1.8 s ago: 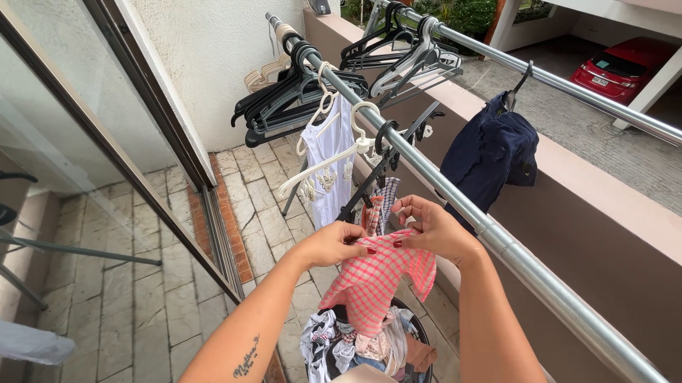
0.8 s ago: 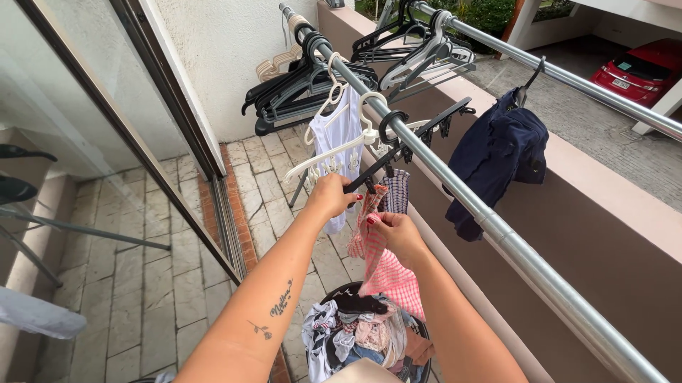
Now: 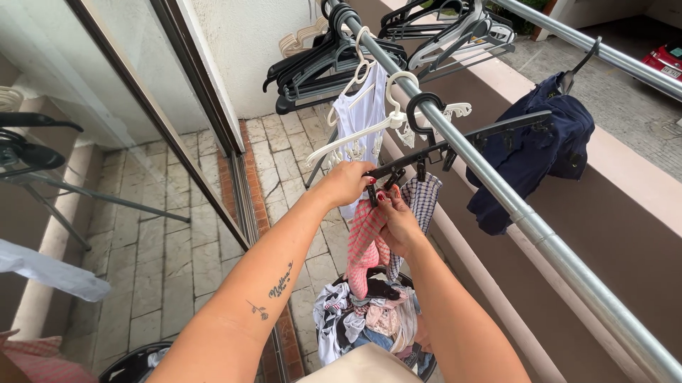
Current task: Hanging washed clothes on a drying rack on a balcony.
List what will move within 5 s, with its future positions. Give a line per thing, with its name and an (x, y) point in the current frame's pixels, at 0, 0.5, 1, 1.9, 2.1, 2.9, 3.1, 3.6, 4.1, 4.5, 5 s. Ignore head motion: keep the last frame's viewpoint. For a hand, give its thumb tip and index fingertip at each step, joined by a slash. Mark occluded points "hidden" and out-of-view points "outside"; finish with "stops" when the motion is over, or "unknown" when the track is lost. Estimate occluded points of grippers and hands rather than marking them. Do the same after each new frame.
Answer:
pink checkered cloth: (364, 243) (371, 222) stops
black clip hanger: (435, 149) (420, 136) (424, 131) stops
black underwear: (382, 289) (382, 289) (382, 289) (382, 289) (382, 289) (383, 288) (394, 288) (425, 256) (441, 243) (447, 226) (448, 248)
pale pink lace underwear: (383, 318) (383, 318) (383, 318) (378, 302) (381, 296) (381, 297) (391, 308) (431, 282) (528, 309) (526, 282) (538, 359)
left hand: (371, 177)/(375, 171) (366, 202)/(370, 172) (340, 236)/(336, 221) (335, 324)/(332, 315) (341, 316)/(338, 307) (351, 327)/(350, 317) (364, 314)/(363, 303) (406, 250)/(404, 244) (405, 219)/(407, 204) (375, 198)/(402, 174) (403, 202)/(421, 197)
right hand: (380, 198)/(377, 193) (393, 248)/(396, 227) (404, 333)/(406, 331) (369, 320)/(370, 318) (387, 304)/(393, 302) (390, 288)/(395, 296) (402, 277)/(402, 287) (443, 250)/(441, 248) (509, 241)/(514, 244) (544, 250)/(536, 234) (527, 295)/(507, 271)

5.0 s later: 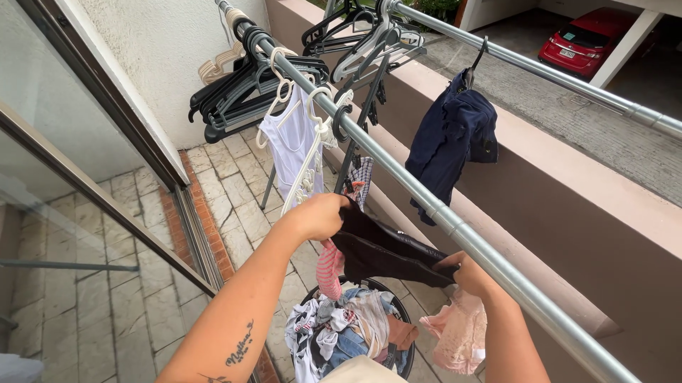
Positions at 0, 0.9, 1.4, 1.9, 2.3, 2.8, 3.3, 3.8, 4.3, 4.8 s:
black clip hanger: (357, 133) (357, 133) (357, 133) (357, 133) (352, 146) (340, 174) (348, 180) (351, 178) (351, 172) (357, 168)
black underwear: (382, 250) (386, 267) (402, 246) (357, 255) (386, 238) (376, 224) (376, 224) (375, 207) (375, 236) (380, 242)
pale pink lace underwear: (458, 332) (439, 305) (416, 306) (432, 278) (403, 279) (397, 259) (370, 267) (369, 249) (388, 279) (412, 280)
left hand: (330, 218)/(347, 209) (379, 235)/(376, 227) (392, 214)/(398, 225) (404, 223)/(397, 226) (397, 130)/(386, 92) (391, 163)/(384, 156) (395, 185)/(400, 176) (394, 185)/(400, 179) (401, 195)/(404, 174) (420, 192)/(417, 159)
right hand: (455, 277)/(437, 259) (419, 222)/(415, 220) (402, 223)/(392, 218) (394, 250)/(394, 221) (393, 218)/(398, 213) (392, 205)/(399, 209) (394, 207)/(398, 199) (387, 199)/(392, 190) (395, 217)/(396, 208) (415, 251)/(424, 230)

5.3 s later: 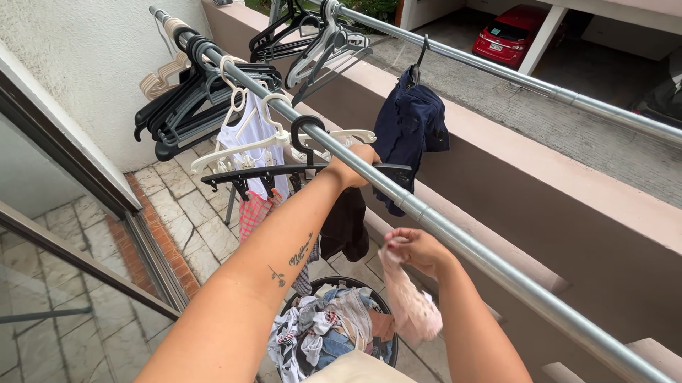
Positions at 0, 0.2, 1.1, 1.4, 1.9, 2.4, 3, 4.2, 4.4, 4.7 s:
pale pink lace underwear: (409, 298) (374, 248) (371, 229) (371, 229) (369, 229) (352, 189) stops
white sock: hidden hidden hidden hidden hidden (305, 321) (302, 323) (335, 292) (359, 272) (373, 236)
left hand: (375, 176)/(376, 167) (372, 184)/(374, 175) (374, 180)/(378, 170) (376, 181)/(379, 170) (384, 177)/(376, 157) (344, 230)/(347, 210) (310, 347)/(307, 339) (339, 289)/(339, 283) (360, 294)/(358, 285) (367, 267)/(360, 259)
right hand: (389, 255)/(386, 247) (391, 221)/(387, 208) (381, 201)/(388, 193) (381, 198)/(389, 190) (365, 212)/(389, 195) (362, 247)/(374, 231) (335, 322)/(335, 308) (349, 289)/(349, 283) (370, 253)/(368, 258) (390, 216)/(388, 218)

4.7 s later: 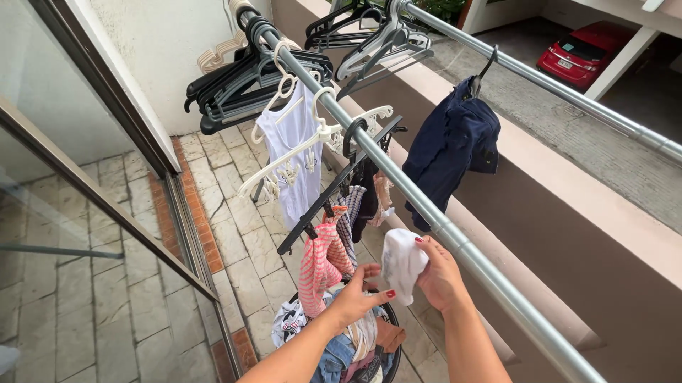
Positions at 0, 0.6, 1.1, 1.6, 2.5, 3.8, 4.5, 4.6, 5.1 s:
white sock: (402, 264) (386, 249) (387, 249) (388, 235) (370, 232) (375, 244) (382, 230) (377, 230) (354, 206)
left hand: (387, 288)/(381, 278) (367, 282)/(356, 286) (360, 191)/(338, 167) (340, 185)/(344, 160) (371, 183)/(361, 188) (371, 185)/(354, 182) (376, 231)/(354, 211) (368, 240)/(351, 222) (339, 328)/(340, 322)
right hand: (421, 243)/(419, 244) (415, 218)/(408, 221) (387, 210)/(387, 216) (372, 198)/(376, 187) (363, 207)/(369, 190) (381, 211)/(392, 195) (379, 237)/(402, 230) (380, 243)/(401, 236) (356, 322)/(358, 305)

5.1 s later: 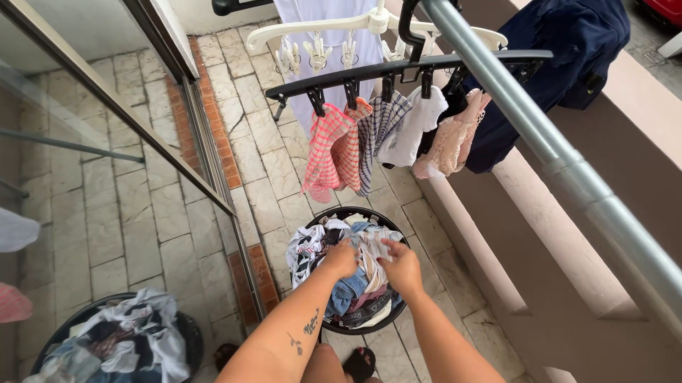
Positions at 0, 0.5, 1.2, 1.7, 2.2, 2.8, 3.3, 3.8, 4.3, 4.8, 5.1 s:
pink checkered cloth: (325, 151) (325, 151) (325, 151) (325, 151) (325, 151) (325, 151) (325, 151) (325, 151) (325, 151) (325, 151) (319, 171)
black clip hanger: (416, 64) (416, 64) (416, 64) (416, 64) (424, 48) (440, 27) (451, 30) (447, 20) outside (460, 12) outside
black underwear: (442, 119) (442, 119) (442, 119) (442, 119) (442, 119) (442, 119) (442, 119) (442, 119) (442, 119) (442, 119) (454, 135)
pale pink lace underwear: (453, 138) (453, 138) (453, 138) (453, 138) (453, 138) (453, 138) (453, 138) (453, 138) (453, 138) (453, 138) (498, 110)
white sock: (413, 128) (413, 128) (413, 128) (413, 128) (413, 128) (413, 128) (413, 128) (413, 128) (413, 128) (413, 128) (436, 110)
gray sock: (347, 253) (347, 253) (447, 212) (522, 152) (511, 178) (553, 176) (546, 151) (539, 136) (545, 146) (553, 99) (538, 64)
left hand: (356, 262)/(358, 255) (341, 278)/(342, 270) (436, 187)/(458, 174) (563, 39)/outside (543, 40)/outside (630, 111)/(620, 82) (679, 95)/(655, 68) outside/(663, 42) (440, 69)/outside (375, 39)/(383, 2) (388, 28)/(392, 3)
right hand: (379, 261)/(385, 242) (376, 275)/(380, 261) (434, 218)/(432, 213) (574, 137)/(552, 138) (547, 150)/(556, 124) (592, 143)/(594, 138) (586, 132)/(582, 125) (618, 103)/(595, 103) (584, 105)/(595, 95) (512, 133)/(530, 145) (461, 121)/(486, 117)

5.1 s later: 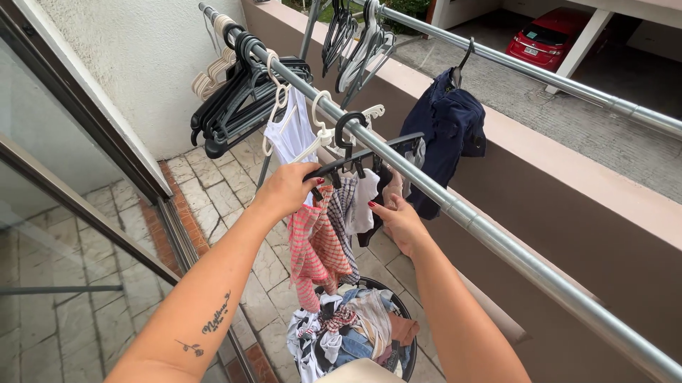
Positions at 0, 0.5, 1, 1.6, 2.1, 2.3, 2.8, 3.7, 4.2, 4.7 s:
pink checkered cloth: (304, 253) (292, 257) (343, 310) outside outside outside outside hidden hidden hidden
black clip hanger: (350, 160) (350, 179) (444, 294) outside outside outside outside hidden hidden hidden
black underwear: (375, 213) (379, 185) (528, 309) outside outside outside outside hidden hidden hidden
pale pink lace underwear: (393, 194) (389, 196) (459, 363) outside outside outside outside hidden hidden hidden
white sock: (364, 199) (356, 212) (527, 352) outside outside outside outside hidden hidden hidden
gray sock: (413, 160) (419, 178) (506, 327) outside outside outside outside hidden hidden hidden
left hand: (319, 180)/(319, 167) (309, 209)/(314, 193) (385, 287)/(403, 283) outside outside outside outside (324, 296)/(326, 290) (296, 337)/(293, 333) (261, 210)/(228, 183)
right hand: (374, 206)/(393, 196) (354, 226)/(370, 205) (415, 311)/(414, 331) outside outside outside outside (363, 302)/(358, 296) (323, 336)/(323, 327) (294, 234)/(293, 225)

